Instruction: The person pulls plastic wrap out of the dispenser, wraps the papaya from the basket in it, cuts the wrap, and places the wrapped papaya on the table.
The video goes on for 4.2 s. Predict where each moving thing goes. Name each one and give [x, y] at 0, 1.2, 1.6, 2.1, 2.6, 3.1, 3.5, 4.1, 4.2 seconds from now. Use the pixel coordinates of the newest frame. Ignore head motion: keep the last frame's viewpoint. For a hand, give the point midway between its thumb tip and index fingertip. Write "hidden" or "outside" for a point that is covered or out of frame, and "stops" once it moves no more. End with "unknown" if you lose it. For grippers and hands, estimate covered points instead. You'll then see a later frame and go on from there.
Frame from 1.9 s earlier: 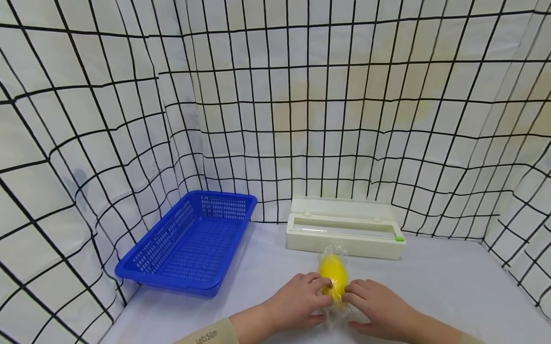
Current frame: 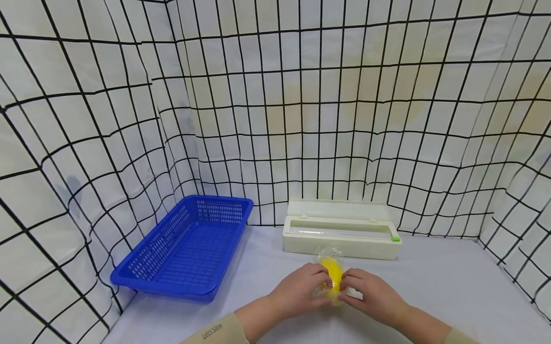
left hand: [321, 293] [319, 281] [321, 278] [319, 274] [320, 274] [320, 274] [320, 278] stops
right hand: [327, 295] [330, 283] [330, 277] [330, 275] [329, 281] [329, 279] [333, 270] [324, 258] [324, 258]

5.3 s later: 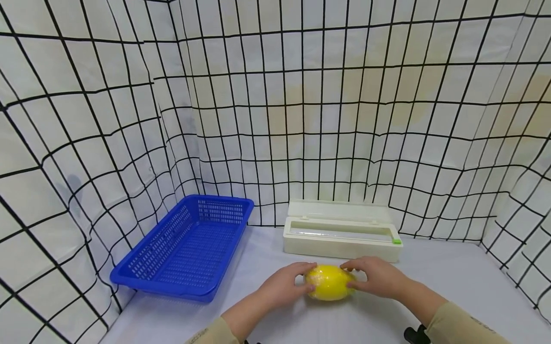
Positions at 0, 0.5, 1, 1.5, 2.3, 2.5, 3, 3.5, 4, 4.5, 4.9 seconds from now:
left hand: [306, 273] [302, 263] [295, 270] [310, 274] [307, 285] [305, 296] [306, 305] [294, 304] [294, 312] [296, 304] [301, 302]
right hand: [331, 277] [331, 276] [333, 279] [328, 278] [331, 282] [332, 286] [326, 282] [325, 280] [324, 280] [328, 283] [327, 305]

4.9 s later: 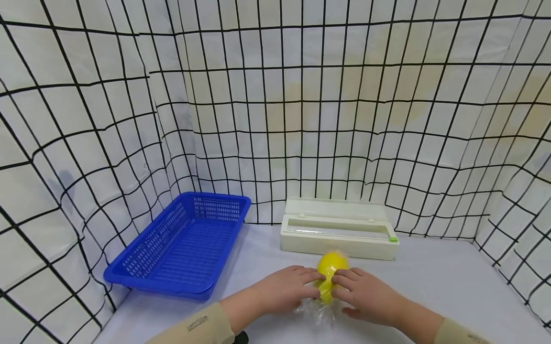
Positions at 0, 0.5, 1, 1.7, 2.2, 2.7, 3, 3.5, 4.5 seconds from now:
left hand: [299, 300] [303, 299] [300, 295] [309, 282] [314, 277] [318, 272] [320, 274] [319, 271] [306, 253]
right hand: [325, 303] [318, 308] [325, 303] [323, 292] [321, 280] [319, 266] [320, 267] [320, 264] [326, 273]

